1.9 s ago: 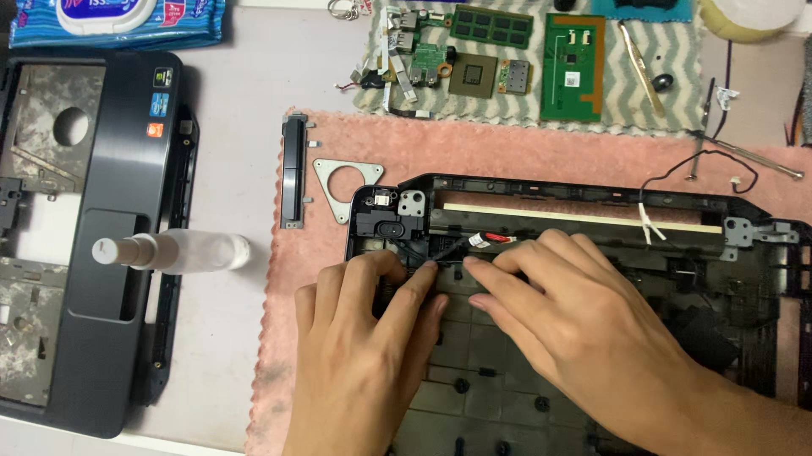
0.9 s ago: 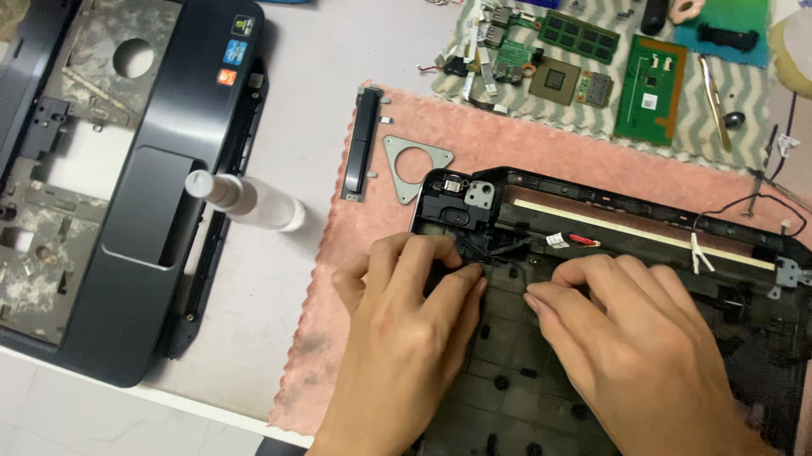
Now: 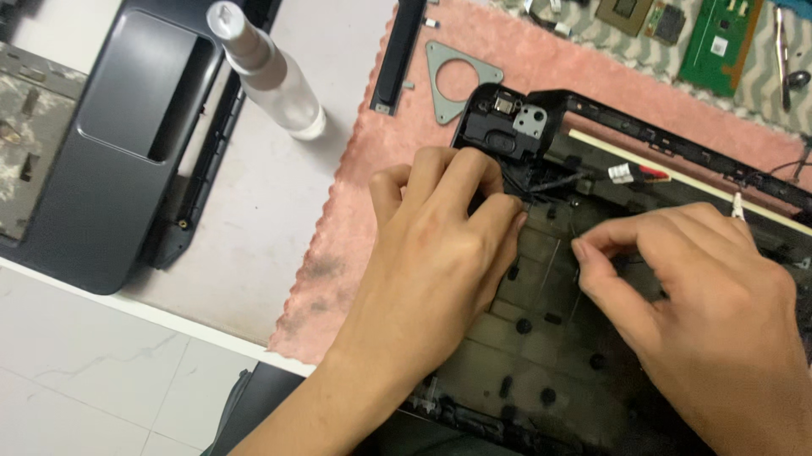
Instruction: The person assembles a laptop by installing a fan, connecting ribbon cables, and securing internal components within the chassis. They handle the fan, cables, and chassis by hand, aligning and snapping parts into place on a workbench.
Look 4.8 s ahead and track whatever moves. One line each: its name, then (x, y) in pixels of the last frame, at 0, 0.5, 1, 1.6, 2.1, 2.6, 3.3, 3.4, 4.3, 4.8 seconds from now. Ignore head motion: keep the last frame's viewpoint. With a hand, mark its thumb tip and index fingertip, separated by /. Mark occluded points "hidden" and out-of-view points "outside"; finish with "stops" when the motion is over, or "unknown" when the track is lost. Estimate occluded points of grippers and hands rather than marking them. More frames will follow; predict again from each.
thin black speaker cable with white twist tie: (737, 206) (738, 230) outside (810, 207) (811, 208) (786, 209) (775, 223) (779, 222) (800, 234) outside
left hand: (520, 212)/(499, 228) (533, 228)/(528, 217) (525, 254)/(548, 216) (573, 263)/(559, 217) (571, 264)/(556, 219) (574, 266)/(563, 225) (574, 267)/(561, 226) (572, 265)/(561, 227) (569, 274)/(574, 222) (565, 274)/(569, 221)
right hand: (586, 247)/(593, 248) (567, 255)/(554, 229) (611, 209)/(602, 211) (610, 203)/(600, 209) (614, 203)/(600, 207) (606, 195)/(617, 236) (597, 244)/(582, 204) (604, 252)/(578, 204) (639, 276)/(608, 226) (658, 269)/(637, 232)

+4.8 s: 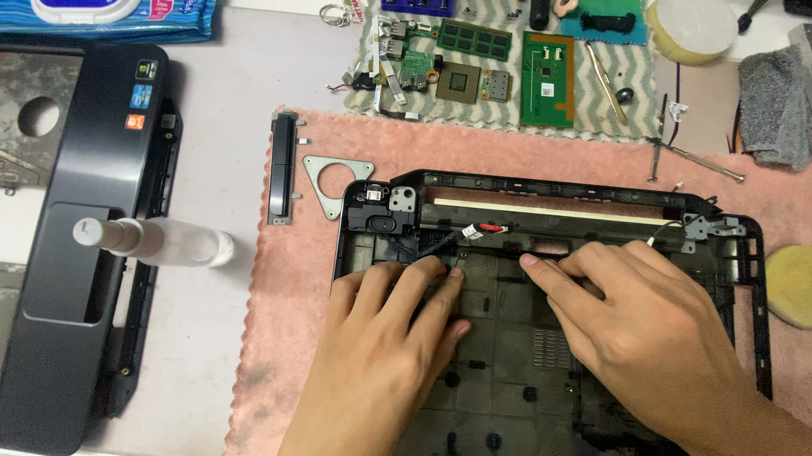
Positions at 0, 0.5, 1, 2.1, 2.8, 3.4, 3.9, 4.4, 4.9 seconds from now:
thin black speaker cable with white twist tie: (651, 241) (543, 258) (566, 263) (630, 265) stops
power cable with red wires and white connector: (471, 232) (471, 232) (471, 232) (471, 232) (453, 248) (463, 251) (492, 257) (472, 253) (491, 256)
left hand: (468, 320)/(456, 273) (467, 321)/(458, 272) (466, 325)/(459, 272) (457, 335)/(448, 293) (436, 302)/(419, 256) (436, 297)/(428, 252) (435, 299)/(429, 252) (445, 301)/(438, 255) (441, 298)/(443, 254)
right hand: (557, 289)/(528, 261) (543, 281)/(525, 260) (575, 294)/(533, 253) (567, 293)/(555, 249) (467, 276)/(450, 258) (470, 293)/(445, 257) (499, 274)/(496, 257) (495, 267)/(492, 253) (513, 279)/(477, 257)

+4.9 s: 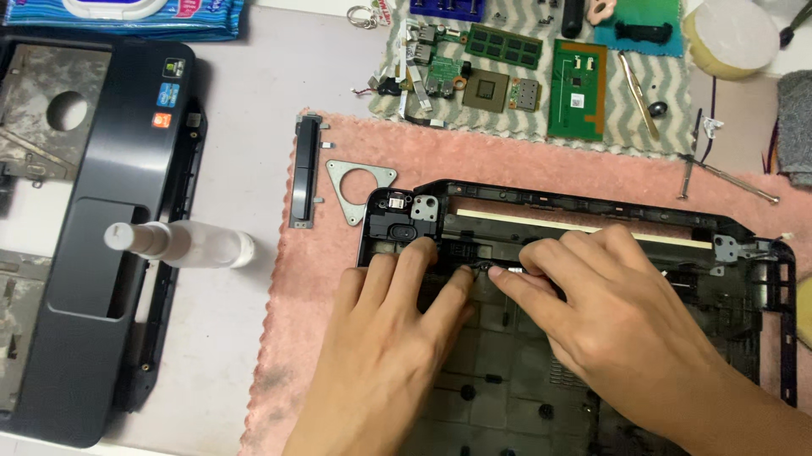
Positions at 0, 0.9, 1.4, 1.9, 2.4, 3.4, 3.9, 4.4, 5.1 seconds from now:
thin black speaker cable with white twist tie: (657, 284) (657, 284) (657, 284) (657, 284) (657, 284) (646, 296) (644, 292) (647, 295) (645, 301)
left hand: (460, 308)/(464, 264) (444, 315)/(468, 262) (492, 322)/(486, 270) (540, 346)/(525, 311) (565, 369)/(548, 330) (535, 338)/(525, 274) (542, 334)/(543, 275) (551, 335)/(554, 273) (567, 337)/(574, 275)
right hand: (533, 292)/(497, 268) (529, 305)/(492, 261) (629, 342)/(590, 288) (811, 349)/(786, 310) (667, 325)/(688, 293) (630, 292)/(653, 308) (642, 281)/(639, 287) (641, 276)/(645, 289) (623, 284)/(649, 303)

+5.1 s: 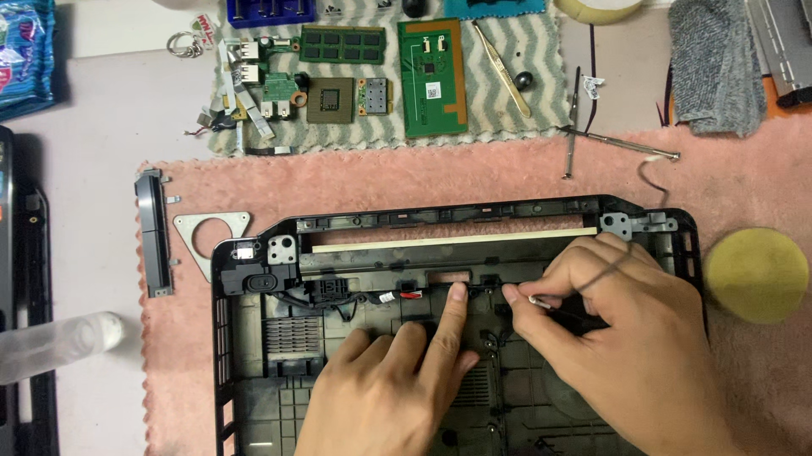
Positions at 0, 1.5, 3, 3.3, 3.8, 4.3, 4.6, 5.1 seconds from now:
thin black speaker cable with white twist tie: (539, 301) (537, 313) (541, 302) (536, 301) (534, 301) (535, 290) (533, 283) (532, 284)
left hand: (471, 351)/(463, 286) (464, 354)/(452, 293) (466, 355)/(451, 290) (467, 354)/(460, 291) (485, 359)/(486, 293) (464, 358)/(484, 291) (470, 352)/(485, 290) (498, 352)/(493, 288)
right hand: (517, 286)/(541, 305) (509, 289)/(538, 318) (512, 287)/(550, 324) (509, 284)/(556, 328) (511, 288)/(562, 330) (530, 287)/(546, 306) (527, 283)/(554, 316) (531, 290)/(562, 326)

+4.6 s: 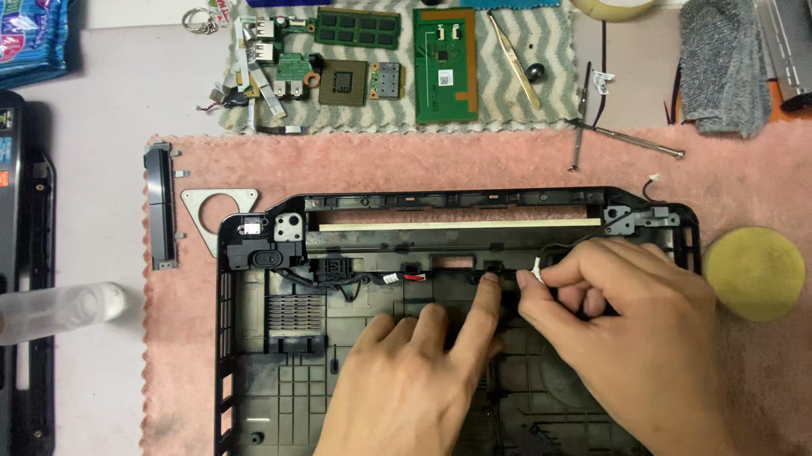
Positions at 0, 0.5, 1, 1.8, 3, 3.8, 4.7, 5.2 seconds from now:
thin black speaker cable with white twist tie: (537, 270) (536, 270) (534, 268) (521, 287) (511, 264) (528, 298) (520, 287) (515, 294)
small black speaker module: hidden hidden hidden hidden (618, 374) (639, 256) (621, 258) (624, 258)
left hand: (472, 336)/(489, 275) (499, 336)/(497, 274) (460, 350)/(495, 275) (460, 356)/(494, 277) (601, 314)/(623, 173) (513, 352)/(539, 337) (506, 340)/(556, 318) (531, 329)/(574, 272)
right hand: (530, 270)/(556, 302) (534, 276)/(563, 311) (543, 275)/(546, 266) (527, 294)/(524, 297) (626, 405)/(626, 372) (689, 250)/(643, 232) (649, 270)/(632, 231) (664, 266)/(649, 238)

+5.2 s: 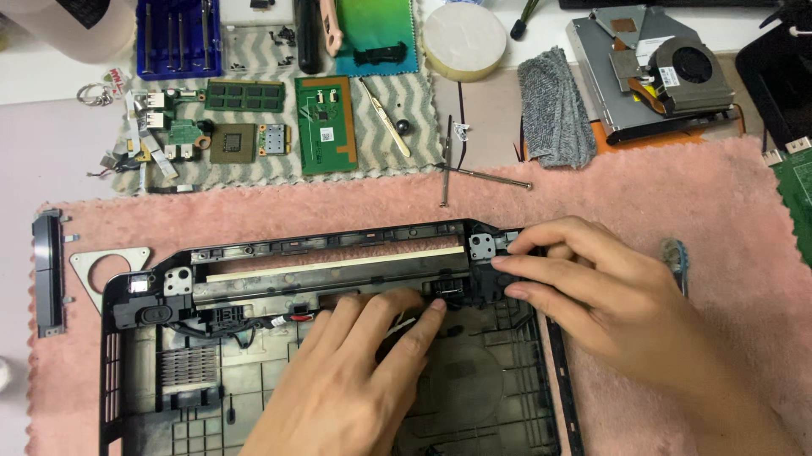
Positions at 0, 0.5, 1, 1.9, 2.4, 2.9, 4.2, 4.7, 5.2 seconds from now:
thin black speaker cable with white twist tie: (401, 326) hidden hidden hidden (398, 323) (407, 312) (445, 334) stops
left hand: (413, 356)/(441, 300) (435, 354)/(456, 296) (482, 359)/(474, 284) (481, 342)/(484, 277) (395, 374)/(401, 359) (404, 365)/(403, 315) (416, 352)/(432, 334) (428, 353)/(428, 336) (422, 356)/(427, 341)
right hand: (516, 287)/(500, 264) (517, 285)/(499, 260) (537, 265)/(523, 251) (526, 262)/(522, 262) (496, 324)/(493, 315) (487, 327)/(477, 315) (501, 323)/(463, 308) (483, 319)/(450, 307) (490, 315)/(456, 313)

